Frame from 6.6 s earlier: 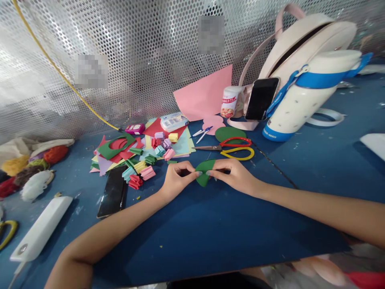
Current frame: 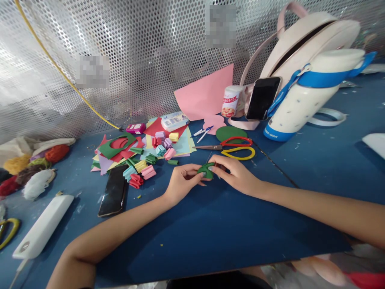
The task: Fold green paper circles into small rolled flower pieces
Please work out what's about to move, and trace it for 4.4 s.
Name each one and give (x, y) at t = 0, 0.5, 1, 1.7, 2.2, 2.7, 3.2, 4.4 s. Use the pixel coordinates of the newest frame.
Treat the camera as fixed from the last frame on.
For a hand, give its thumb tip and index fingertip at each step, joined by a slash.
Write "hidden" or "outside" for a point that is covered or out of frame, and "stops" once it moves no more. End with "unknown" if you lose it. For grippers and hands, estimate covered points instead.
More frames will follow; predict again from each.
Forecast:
green paper circle: (206, 172) (210, 180) (204, 174) (202, 171) (203, 173) (204, 176) (205, 176) (206, 180)
left hand: (209, 173)/(208, 171) (212, 174)/(204, 185) (205, 170)/(196, 186) (202, 169)/(199, 170) (204, 172)/(201, 171) (205, 172)/(201, 170) (205, 173)/(203, 171) (204, 171)/(204, 175)
right hand: (209, 167)/(211, 172) (209, 169)/(213, 179) (203, 173)/(213, 182) (206, 171)/(208, 176) (208, 169)/(207, 171) (210, 171)/(209, 173) (210, 169)/(208, 173) (211, 173)/(211, 178)

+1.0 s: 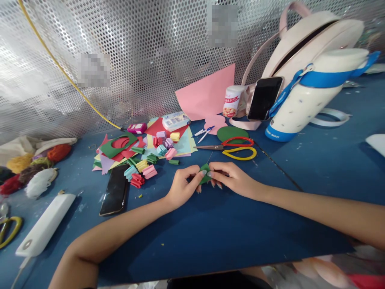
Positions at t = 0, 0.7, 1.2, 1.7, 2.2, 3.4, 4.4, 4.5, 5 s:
green paper circle: (205, 173) (203, 171) (205, 173) (206, 176) (206, 176) (207, 180) (208, 181) (208, 179) (209, 177)
left hand: (207, 169)/(197, 186) (203, 169)/(200, 169) (206, 172)/(202, 171) (206, 172)/(202, 170) (206, 173)/(205, 171) (206, 171)/(206, 175) (206, 173)/(205, 176) (204, 172)/(204, 176) (209, 175)/(204, 179)
right hand: (204, 172)/(214, 182) (208, 171)/(209, 176) (209, 169)/(208, 171) (212, 171)/(211, 173) (211, 169)/(210, 173) (212, 173)/(213, 178) (211, 173)/(211, 178) (209, 174)/(211, 179) (211, 171)/(213, 178)

